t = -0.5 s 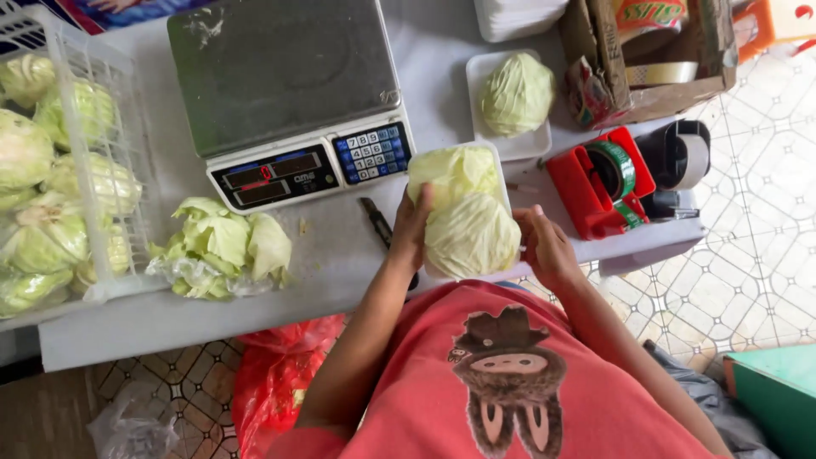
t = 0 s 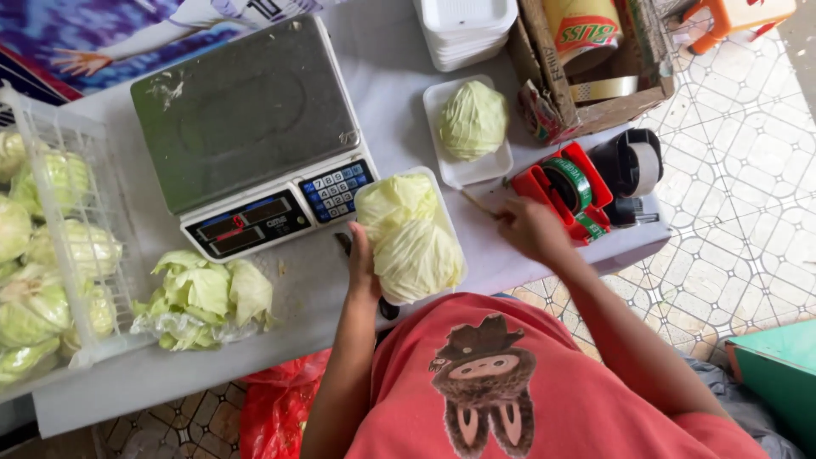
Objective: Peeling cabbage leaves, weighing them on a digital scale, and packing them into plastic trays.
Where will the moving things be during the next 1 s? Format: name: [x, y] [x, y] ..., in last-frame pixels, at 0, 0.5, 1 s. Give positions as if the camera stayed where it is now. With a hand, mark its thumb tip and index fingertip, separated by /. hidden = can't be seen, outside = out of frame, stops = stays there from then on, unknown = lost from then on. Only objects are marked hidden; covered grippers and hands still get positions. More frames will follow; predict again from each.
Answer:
white tray with two cabbage pieces: [409, 237] [437, 233] [468, 230]
thin pale stick-like tool: [477, 203] [622, 23] hidden
left hand: [361, 210]/[387, 191] [390, 213]/[417, 201] [436, 201]/[435, 195]
right hand: [499, 225]/[498, 217] [638, 49]/[641, 50] [521, 208]/[517, 205]

